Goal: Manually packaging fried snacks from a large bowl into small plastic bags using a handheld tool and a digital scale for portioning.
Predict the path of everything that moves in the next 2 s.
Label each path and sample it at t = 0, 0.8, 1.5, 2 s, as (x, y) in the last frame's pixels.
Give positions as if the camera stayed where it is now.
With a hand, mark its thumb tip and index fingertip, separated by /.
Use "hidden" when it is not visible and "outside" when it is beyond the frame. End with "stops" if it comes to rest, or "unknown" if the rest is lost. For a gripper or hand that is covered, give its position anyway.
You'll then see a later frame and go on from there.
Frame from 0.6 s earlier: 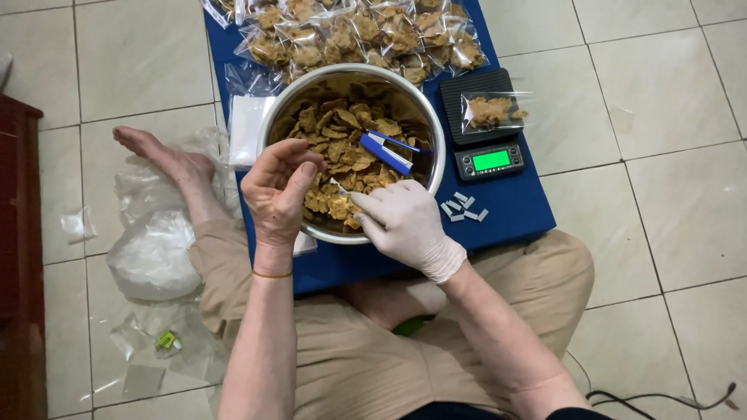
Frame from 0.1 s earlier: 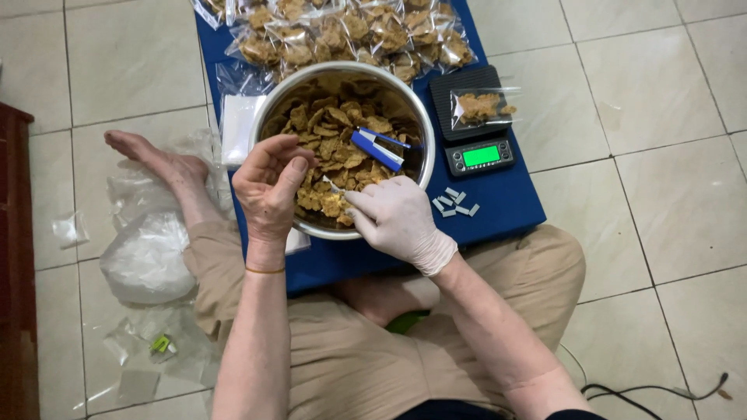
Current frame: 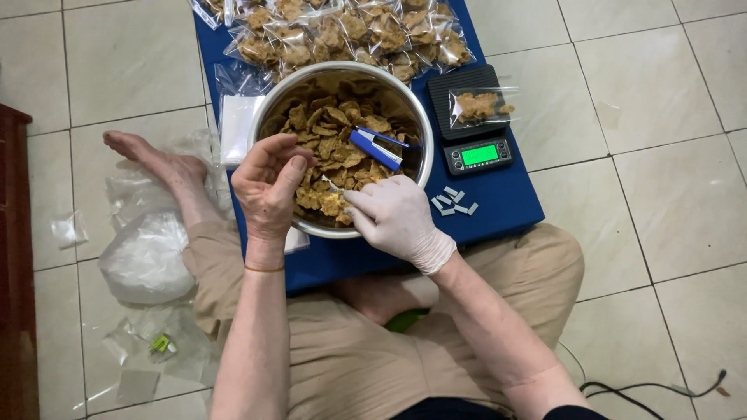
small clear plastic bag of fried snacks: (480, 107) (480, 112) (360, 175) (331, 173)
left hand: (302, 159)/(295, 139) (312, 170)/(305, 148) (363, 222)/(342, 143) (351, 194)/(336, 158)
right hand: (349, 208)/(345, 195) (507, 108)/(516, 107) (376, 159)/(372, 155) (346, 166)/(342, 166)

